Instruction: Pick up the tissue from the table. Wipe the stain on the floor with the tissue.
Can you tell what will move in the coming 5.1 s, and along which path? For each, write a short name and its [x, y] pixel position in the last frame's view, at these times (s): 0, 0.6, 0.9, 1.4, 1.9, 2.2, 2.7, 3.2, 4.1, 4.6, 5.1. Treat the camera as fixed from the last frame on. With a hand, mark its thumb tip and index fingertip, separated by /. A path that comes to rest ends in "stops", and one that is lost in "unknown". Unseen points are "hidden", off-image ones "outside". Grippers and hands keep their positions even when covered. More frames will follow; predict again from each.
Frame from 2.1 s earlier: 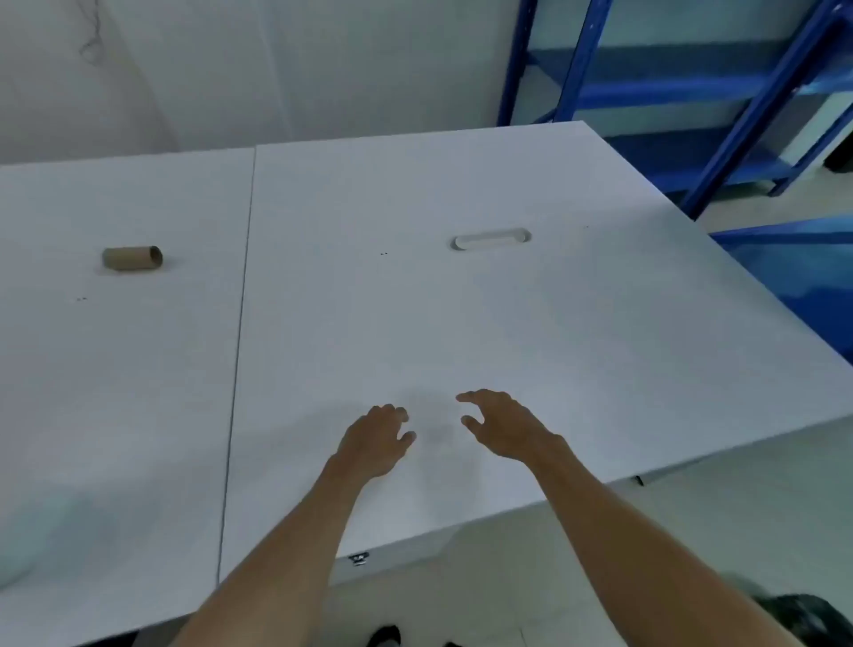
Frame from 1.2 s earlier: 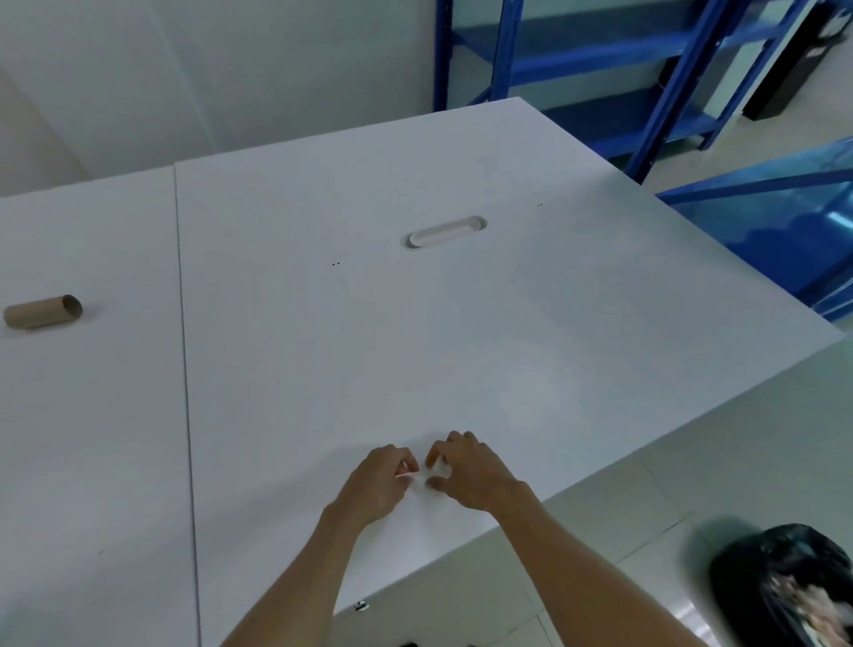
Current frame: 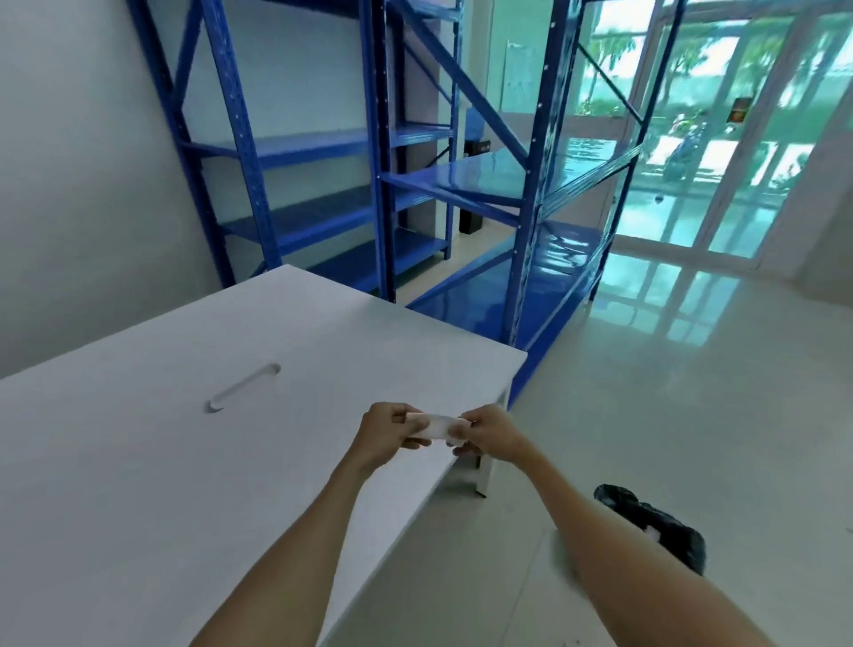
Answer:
small folded white tissue: [439, 427] [727, 448] [804, 475] [813, 519] [740, 632] [687, 640] outside outside outside outside outside
left hand: [424, 421]/[426, 423] [713, 438]/[707, 438] [794, 462]/[783, 463] [797, 503]/[790, 504] [726, 617]/[729, 617] [678, 628]/[677, 622] outside/[646, 645] outside outside/[543, 638] stops
right hand: [453, 431]/[453, 441] [755, 453]/[741, 456] [830, 478]/[815, 482] [845, 529]/[834, 533] [751, 638]/[747, 639] [697, 640]/[693, 634] outside outside outside outside outside

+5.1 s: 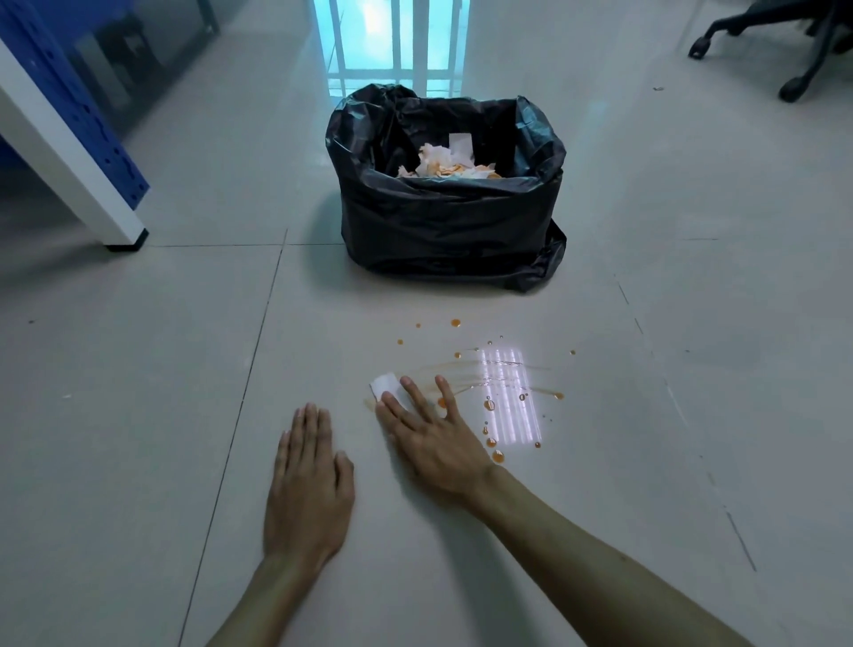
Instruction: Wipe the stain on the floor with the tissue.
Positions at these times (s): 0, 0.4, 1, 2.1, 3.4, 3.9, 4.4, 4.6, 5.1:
small folded white tissue: [388, 390] [517, 371] [474, 385] [530, 425] [385, 435] [544, 369] [451, 337] [360, 363] [597, 353]
left hand: [337, 454]/[318, 411] [338, 455]/[319, 411] [337, 454]/[315, 412] [341, 472]/[316, 425] [335, 472]/[321, 426] [331, 410]/[315, 379] [325, 397]/[314, 358] [317, 399]/[314, 360] [319, 392]/[314, 363]
right hand: [400, 436]/[390, 408] [518, 418]/[512, 392] [458, 431]/[463, 408] [523, 469]/[521, 448] [396, 495]/[385, 457] [527, 410]/[537, 386] [404, 387]/[437, 342] [340, 421]/[351, 375] [545, 384]/[584, 357]

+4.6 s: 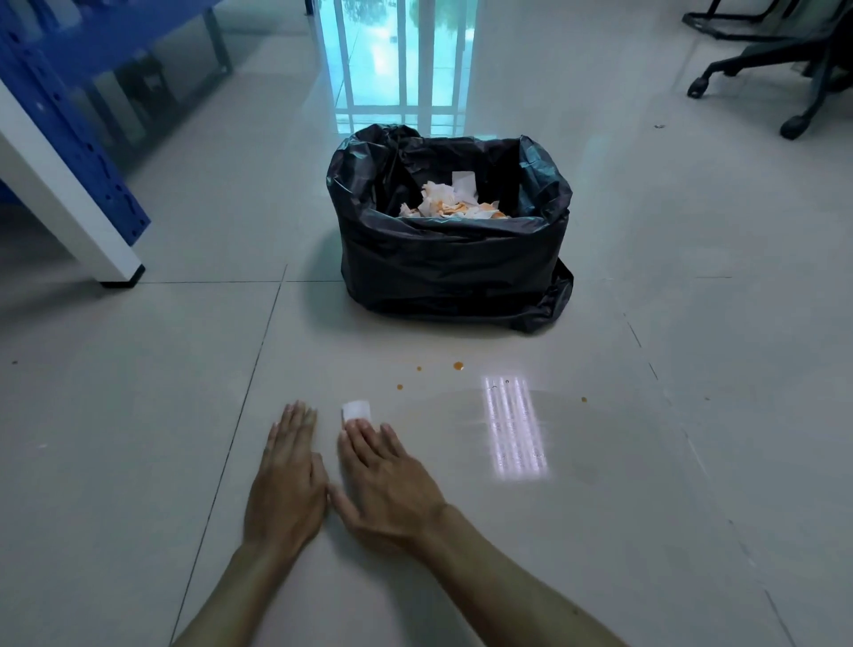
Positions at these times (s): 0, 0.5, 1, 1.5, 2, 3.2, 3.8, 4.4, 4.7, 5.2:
small folded white tissue: [356, 412] [612, 404] [404, 350] [540, 373] [386, 359] [343, 429] [615, 423] [352, 476] [582, 447] [366, 490]
left hand: [308, 452]/[307, 408] [311, 444]/[307, 411] [319, 429]/[307, 388] [317, 428]/[305, 388] [311, 457]/[306, 410] [308, 511]/[300, 461] [310, 517]/[299, 463] [301, 528]/[301, 470] [304, 528]/[298, 471] [303, 536]/[294, 476]
right hand: [332, 479]/[346, 424] [556, 437]/[597, 406] [379, 391]/[392, 364] [530, 417]/[531, 382] [366, 413]/[376, 376] [326, 494]/[337, 452] [583, 466]/[605, 432] [348, 555]/[358, 500] [548, 502]/[570, 463] [324, 589]/[358, 511]

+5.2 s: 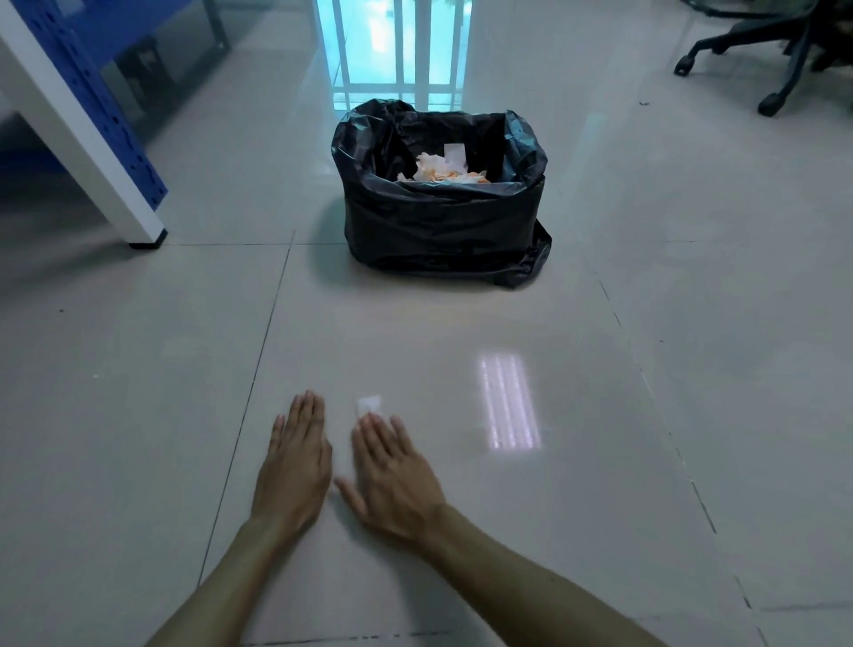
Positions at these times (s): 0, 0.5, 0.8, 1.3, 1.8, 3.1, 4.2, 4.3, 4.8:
small folded white tissue: [371, 406] [582, 402] [461, 403] [513, 412] [434, 434] [514, 354] [570, 320] [568, 318] [364, 331]
left hand: [320, 439]/[311, 397] [323, 439]/[311, 399] [331, 456]/[314, 416] [329, 457]/[314, 417] [330, 457]/[314, 415] [326, 391]/[310, 360] [320, 390]/[309, 353] stops
right hand: [338, 475]/[364, 424] [547, 449]/[575, 417] [416, 458]/[450, 430] [493, 469]/[507, 432] [386, 518]/[421, 453] [489, 397]/[509, 380] [548, 346]/[561, 330] [538, 340]/[551, 329] [366, 369]/[365, 345]

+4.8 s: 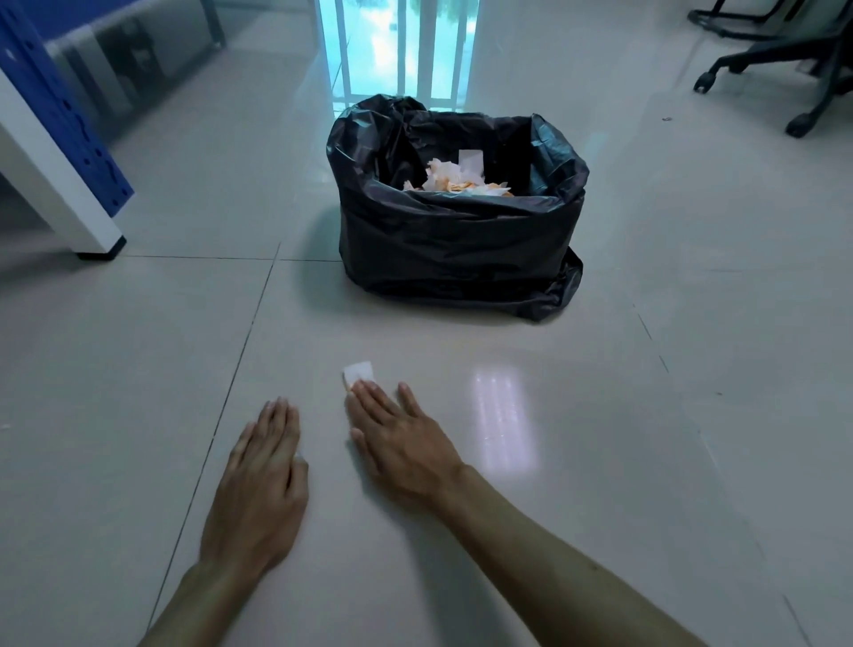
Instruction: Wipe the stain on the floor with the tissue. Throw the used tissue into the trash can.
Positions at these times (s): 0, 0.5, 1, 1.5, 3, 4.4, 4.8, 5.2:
small folded white tissue: [359, 375] [611, 411] [372, 485] [553, 408] [527, 385] [551, 387] [551, 380] [650, 122]
trash can with black liner: [458, 208] [458, 208] [458, 208] [458, 208] [458, 208] [458, 208] [463, 205] [463, 243]
left hand: [296, 455]/[291, 402] [297, 462]/[286, 410] [299, 488]/[308, 432] [301, 497]/[283, 444] [299, 461]/[291, 407] [394, 282]/[391, 244] [461, 243]/[431, 180] [462, 291]/[434, 219]
right hand: [359, 427]/[359, 391] [575, 460]/[592, 426] [401, 533]/[386, 513] [525, 443]/[539, 429] [503, 439]/[517, 399] [552, 438]/[539, 386] [544, 413]/[549, 368] [666, 142]/[700, 69]

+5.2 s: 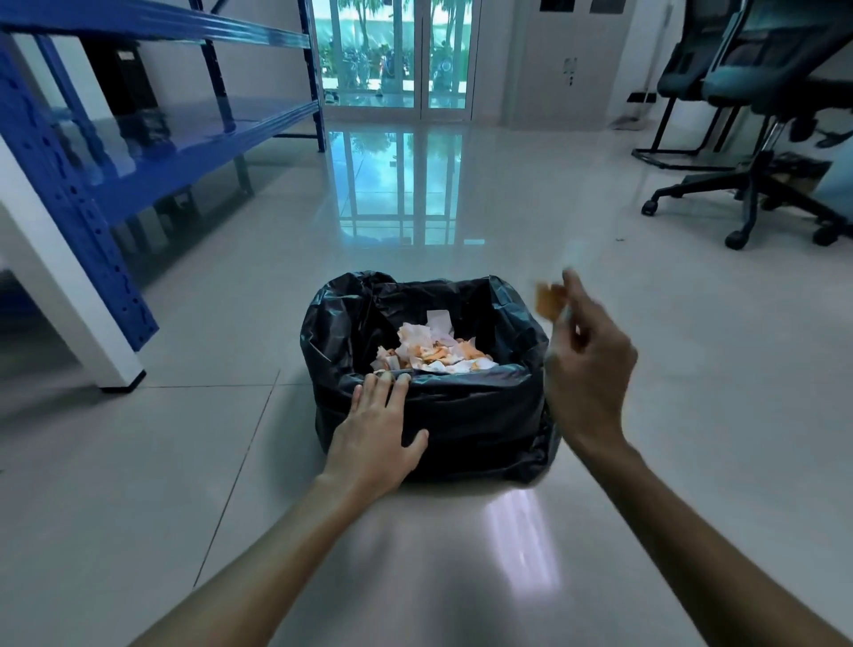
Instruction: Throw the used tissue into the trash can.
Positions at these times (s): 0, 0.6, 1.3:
trash can with black liner: [428, 380] [427, 398] [419, 345]
left hand: [429, 422]/[403, 361] [400, 459]/[386, 388] [379, 401]/[375, 335]
right hand: [563, 314]/[575, 268] [493, 420]/[488, 383] [467, 393]/[478, 336]

